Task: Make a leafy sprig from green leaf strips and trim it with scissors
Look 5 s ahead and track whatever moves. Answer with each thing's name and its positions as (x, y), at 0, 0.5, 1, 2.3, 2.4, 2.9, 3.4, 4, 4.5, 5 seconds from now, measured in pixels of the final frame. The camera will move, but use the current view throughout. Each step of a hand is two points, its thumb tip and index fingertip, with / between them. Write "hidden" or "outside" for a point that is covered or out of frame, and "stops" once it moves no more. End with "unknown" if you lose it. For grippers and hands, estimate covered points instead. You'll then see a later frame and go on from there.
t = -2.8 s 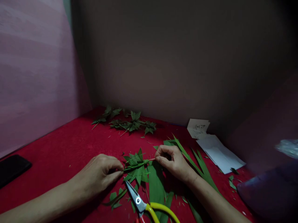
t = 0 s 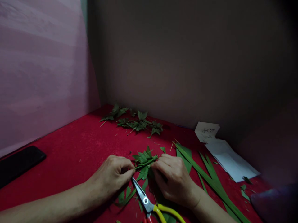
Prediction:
right hand: (157, 169)/(154, 175) (157, 169)/(153, 173) (158, 169)/(155, 172) (161, 166)/(159, 170) stops

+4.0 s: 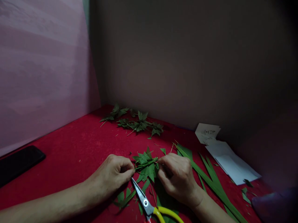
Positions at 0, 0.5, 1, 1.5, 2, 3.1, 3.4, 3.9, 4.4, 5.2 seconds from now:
right hand: (162, 167)/(160, 168) (161, 166)/(160, 170) (162, 167)/(160, 170) (160, 168)/(158, 171) (160, 166)/(158, 170) (157, 168)/(154, 172) (158, 169)/(155, 173) (157, 169)/(154, 174) (159, 168)/(156, 171) (162, 164)/(160, 167)

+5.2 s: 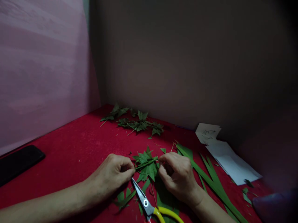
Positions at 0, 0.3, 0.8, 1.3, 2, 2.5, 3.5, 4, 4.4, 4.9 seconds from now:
green leafy sprig: (147, 164) (147, 164) (147, 165) (147, 164) (147, 163) (146, 159) (145, 151) (145, 146) (144, 145) (142, 145)
thin wooden stick: (157, 160) (157, 161) (158, 158) (160, 155) (163, 149) (165, 141) (164, 143) (179, 126) hidden hidden
left hand: (134, 170)/(131, 179) (134, 170)/(131, 179) (133, 170)/(131, 180) (133, 170)/(131, 179) (134, 169)/(130, 179) (135, 165)/(132, 174) (134, 158)/(134, 165) (134, 155)/(134, 162) (132, 156)/(135, 163) (130, 157)/(133, 162)
right hand: (162, 164)/(161, 167) (162, 165)/(160, 168) (164, 161)/(162, 164) (166, 157)/(164, 159) (168, 152)/(166, 154) (171, 148)/(167, 145) (171, 148)/(168, 149) (182, 132)/(181, 134) (194, 114)/(193, 122) outside/(286, 69)

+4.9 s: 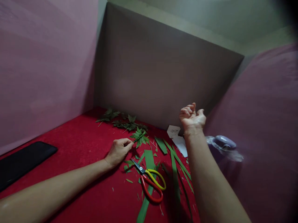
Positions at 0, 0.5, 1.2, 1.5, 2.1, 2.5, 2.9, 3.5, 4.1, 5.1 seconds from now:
green leafy sprig: (140, 137) (147, 134) (159, 154) (162, 158) (164, 158) (163, 157) (164, 158) (165, 157) (166, 157) (161, 155)
left hand: (133, 143)/(134, 148) (140, 141)/(140, 145) (149, 163)/(149, 170) (151, 168)/(150, 175) (153, 173)/(154, 174) (152, 173)/(152, 178) (152, 173)/(152, 179) (154, 172)/(154, 177) (152, 171)/(152, 172) (157, 173)/(154, 178)
right hand: (203, 108)/(193, 106) (145, 163)/(144, 170) (157, 161)/(156, 164) (161, 160)/(160, 168) (165, 159)/(163, 167) (165, 160)/(163, 167) (165, 160)/(164, 168) (166, 159)/(164, 168) (166, 159)/(166, 165) (165, 159)/(161, 168)

